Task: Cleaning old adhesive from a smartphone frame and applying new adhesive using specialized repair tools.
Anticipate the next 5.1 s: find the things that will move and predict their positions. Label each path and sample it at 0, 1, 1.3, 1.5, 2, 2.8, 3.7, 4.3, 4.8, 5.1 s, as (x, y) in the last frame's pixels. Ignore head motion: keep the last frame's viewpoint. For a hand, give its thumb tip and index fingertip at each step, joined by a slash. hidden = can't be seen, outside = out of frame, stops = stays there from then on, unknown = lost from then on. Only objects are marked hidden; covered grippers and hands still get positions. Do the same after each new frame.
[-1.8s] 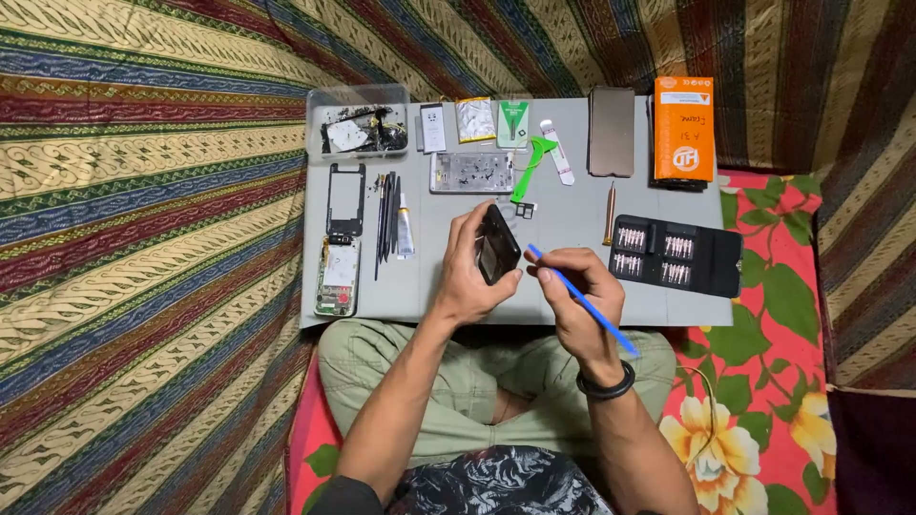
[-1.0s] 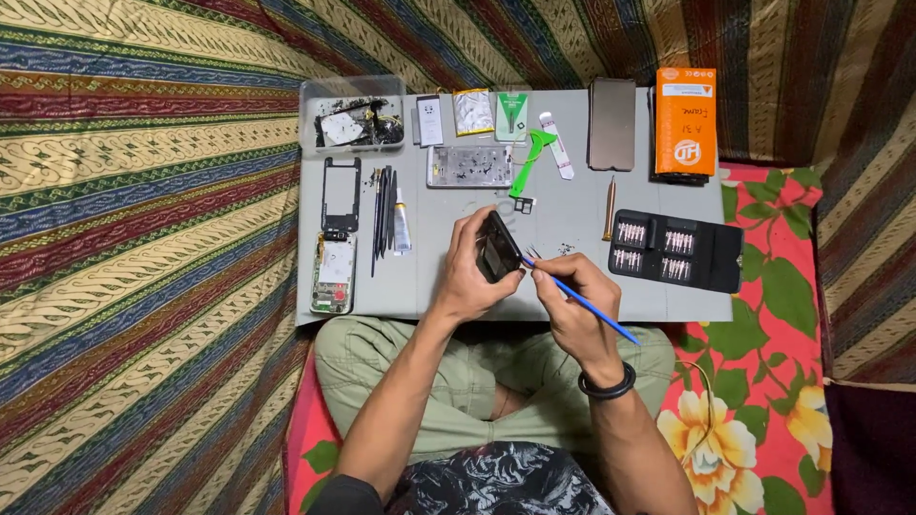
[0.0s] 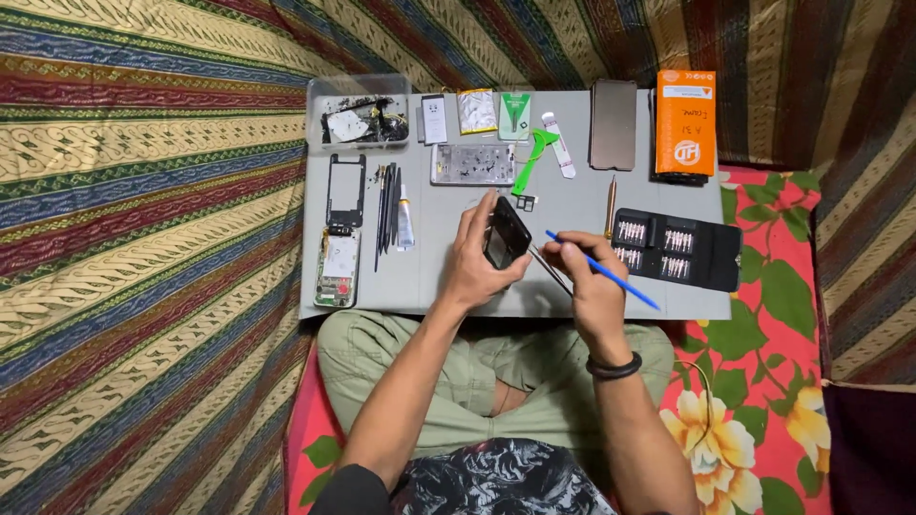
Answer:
black smartphone frame: (505, 233) (490, 243) (490, 242) (489, 242) (486, 241) (499, 253) (504, 257) stops
blue plastic spudger: (603, 269) (548, 260) (544, 259) (542, 262) (553, 251) (568, 245) (568, 259) (572, 256) (555, 281) (563, 271)
left hand: (530, 258)/(493, 189) (506, 251)/(474, 204) (508, 253)/(468, 205) (509, 252)/(465, 206) (510, 253)/(461, 206) (521, 270)/(478, 212) (523, 269)/(489, 218) stops
right hand: (565, 244)/(560, 237) (513, 241)/(514, 239) (514, 240)/(512, 238) (514, 243)/(511, 239) (515, 241)/(512, 240) (528, 233)/(528, 230) (527, 243)/(527, 241) (532, 243)/(533, 245) (529, 256)/(527, 256) (530, 252)/(526, 253)

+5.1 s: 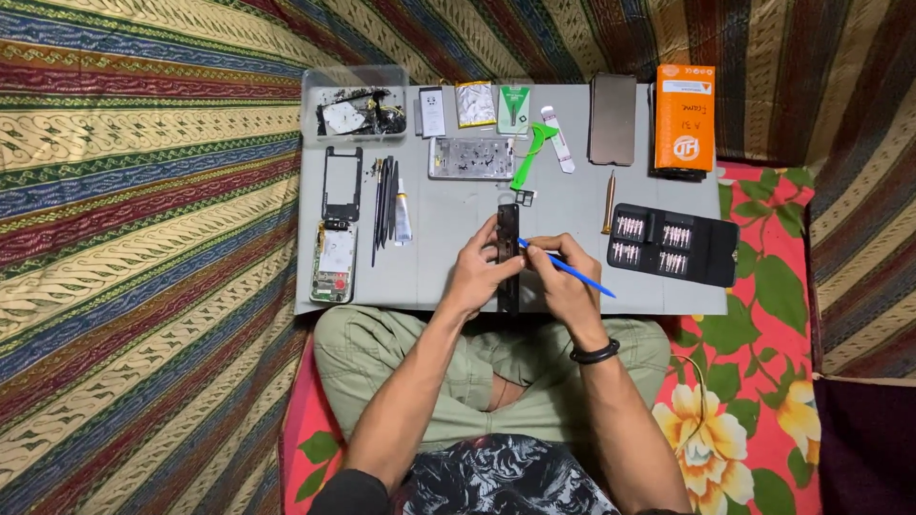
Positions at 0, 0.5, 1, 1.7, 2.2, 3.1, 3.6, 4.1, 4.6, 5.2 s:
black smartphone frame: (508, 257) (507, 257) (511, 258) (501, 259) (504, 259) (499, 242) (499, 242) (495, 241) (504, 240) (492, 232)
blue plastic spudger: (567, 269) (573, 251) (578, 259) (559, 271) (565, 295) (558, 282) (558, 295) (557, 303) (566, 301) (582, 278)
left hand: (525, 265)/(495, 218) (527, 266)/(497, 218) (524, 261)/(500, 220) (517, 241)/(493, 213) (521, 239)/(491, 214) (513, 205)/(488, 197) (509, 201)/(485, 195) (503, 201)/(479, 201) (524, 256)/(493, 200) (517, 232)/(461, 204)
right hand: (533, 249)/(530, 251) (531, 248)/(532, 248) (533, 259)/(534, 258) (518, 276)/(519, 273) (526, 300)/(525, 299) (514, 291)/(518, 285) (516, 302)/(519, 296) (515, 298)/(517, 295) (522, 297)/(527, 293) (528, 271)/(531, 270)

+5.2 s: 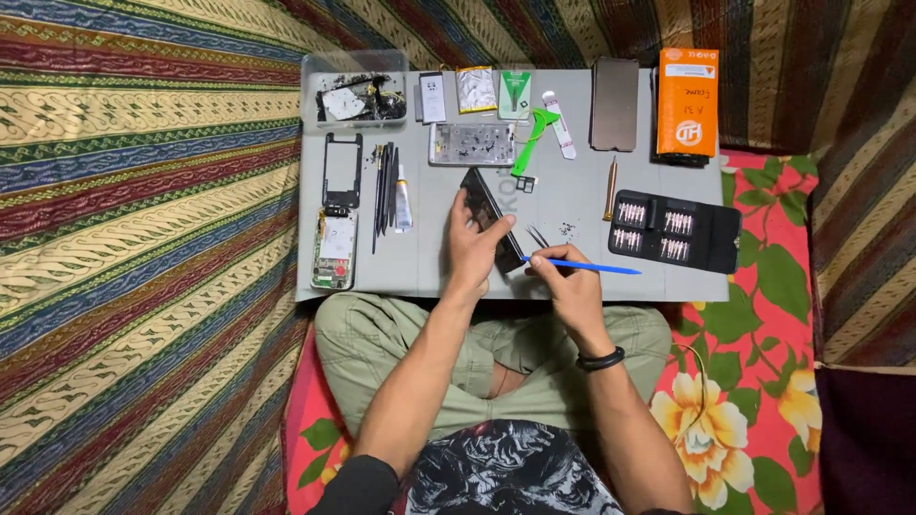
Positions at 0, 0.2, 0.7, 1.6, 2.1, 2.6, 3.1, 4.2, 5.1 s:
black smartphone frame: (492, 220) (491, 221) (494, 220) (478, 218) (488, 219) (471, 228) (467, 226) (476, 225) (495, 214)
blue plastic spudger: (582, 266) (579, 261) (583, 255) (570, 258) (584, 271) (574, 190) (567, 167) stops
flat metal pry tool with white label: (558, 124) (558, 124) (558, 124) (558, 124) (558, 124) (558, 124) (559, 108) (580, 165) (556, 224)
left hand: (518, 219)/(461, 191) (508, 208)/(456, 191) (509, 210)/(461, 191) (499, 212)/(446, 192) (507, 222)/(468, 186) (488, 217)/(462, 190) (479, 216)/(456, 191) (493, 219)/(470, 182) (507, 235)/(488, 188)
right hand: (528, 259)/(531, 258) (530, 253)/(529, 253) (528, 258)/(528, 254) (513, 259)/(512, 253) (558, 238)/(550, 227) (605, 168)/(594, 145) (552, 128)/(547, 130) (552, 171)/(582, 150) (537, 213)/(554, 211)

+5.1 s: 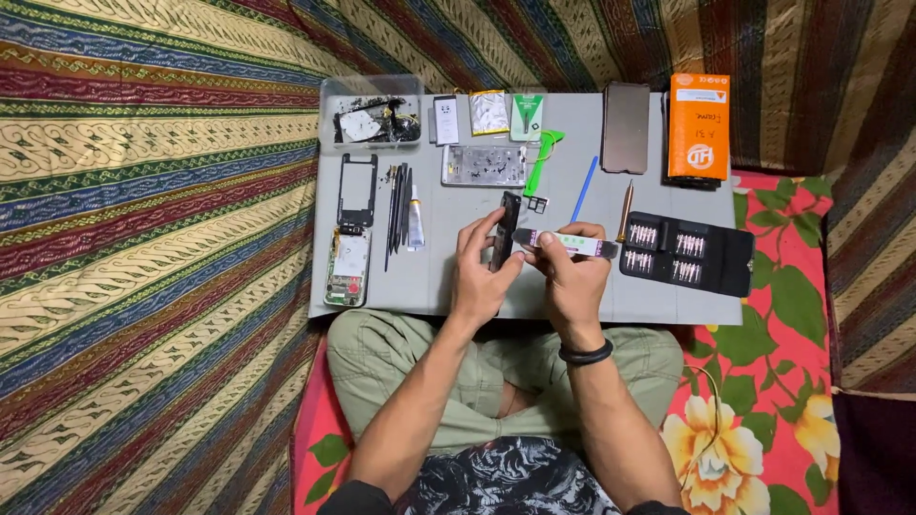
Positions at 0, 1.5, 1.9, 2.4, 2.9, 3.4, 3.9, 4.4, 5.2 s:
black smartphone frame: (505, 233) (502, 247) (495, 246) (486, 232) (482, 232) (480, 232) (470, 226) (480, 232) (479, 231)
flat metal pry tool with white label: (567, 245) (539, 276) (527, 262) (525, 289) (521, 295) (517, 295) (509, 272) (512, 269) (518, 268)
left hand: (518, 253)/(499, 208) (501, 254)/(505, 211) (506, 229)/(492, 200) (503, 209)/(478, 183) (494, 204)/(470, 188) (487, 204)/(459, 192) (483, 218)/(435, 202) (480, 258)/(467, 212) (498, 275)/(506, 248)
right hand: (547, 233)/(564, 231) (541, 278)/(535, 252) (520, 259)/(519, 248) (510, 290)/(507, 277) (511, 297)/(508, 285) (503, 296)/(510, 279) (499, 273)/(507, 262) (503, 272)/(515, 263) (519, 274)/(519, 263)

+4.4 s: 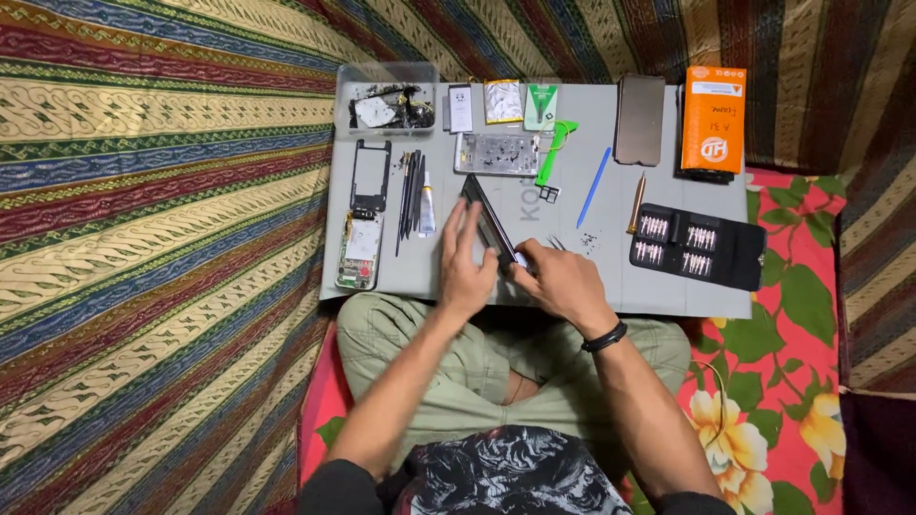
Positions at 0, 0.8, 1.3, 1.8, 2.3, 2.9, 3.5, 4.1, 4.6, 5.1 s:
black smartphone frame: (491, 223) (490, 223) (498, 220) (506, 215) (503, 213) (499, 214) (498, 213) (487, 227) (503, 239) (536, 261)
flat metal pry tool with white label: (522, 260) (528, 260) (537, 263) (545, 261) (546, 263) (550, 262) (547, 259) (544, 256) (559, 242) (667, 288)
left hand: (490, 250)/(478, 203) (508, 267)/(516, 240) (506, 266)/(525, 238) (500, 245)/(541, 237) (483, 253)/(537, 236) (496, 264)/(520, 236) (501, 260)/(517, 234) (495, 264)/(527, 229) (500, 268)/(533, 216) (550, 280)/(550, 218)
right hand: (513, 264)/(524, 256) (529, 266)/(529, 255) (532, 270)/(533, 259) (539, 267)/(540, 259) (532, 268)/(530, 265) (521, 267)/(525, 265) (545, 254)/(522, 262) (519, 265)/(538, 238) (534, 249)/(555, 221) (638, 269)/(629, 257)

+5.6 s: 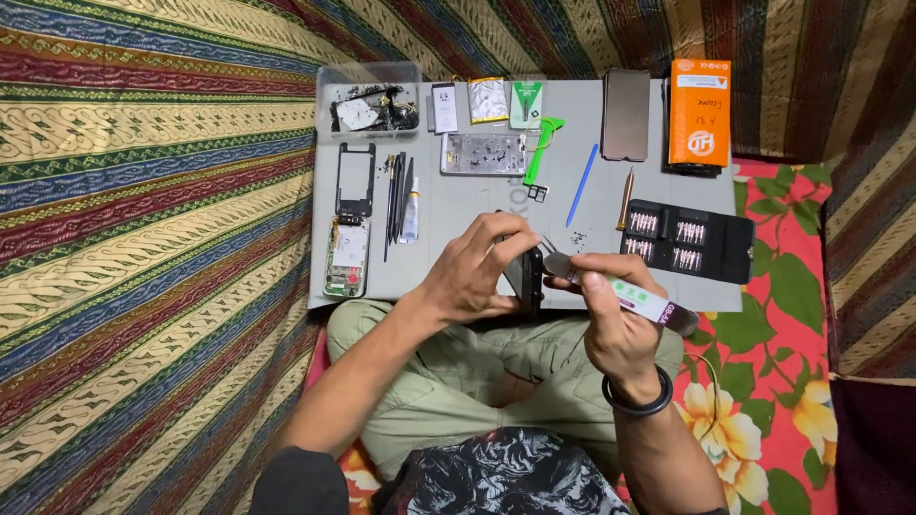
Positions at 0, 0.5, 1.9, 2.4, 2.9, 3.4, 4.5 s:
black smartphone frame: (524, 272) (519, 267) (521, 266) (520, 257) (520, 254) stops
flat metal pry tool with white label: (623, 292) (610, 271) (589, 257) (585, 255) (584, 261) (583, 265) (592, 267)
left hand: (539, 295)/(541, 233) (532, 306)/(540, 233) (539, 274)/(533, 230) (542, 267)/(538, 216) (542, 263)/(539, 214) (542, 267)/(541, 216) (551, 281)/(541, 215)
right hand: (588, 272)/(575, 263) (566, 259)/(552, 251) (560, 251)/(550, 238) (555, 240)/(560, 230) (542, 244)/(549, 237) (541, 254)/(546, 240) (550, 258)/(556, 252)

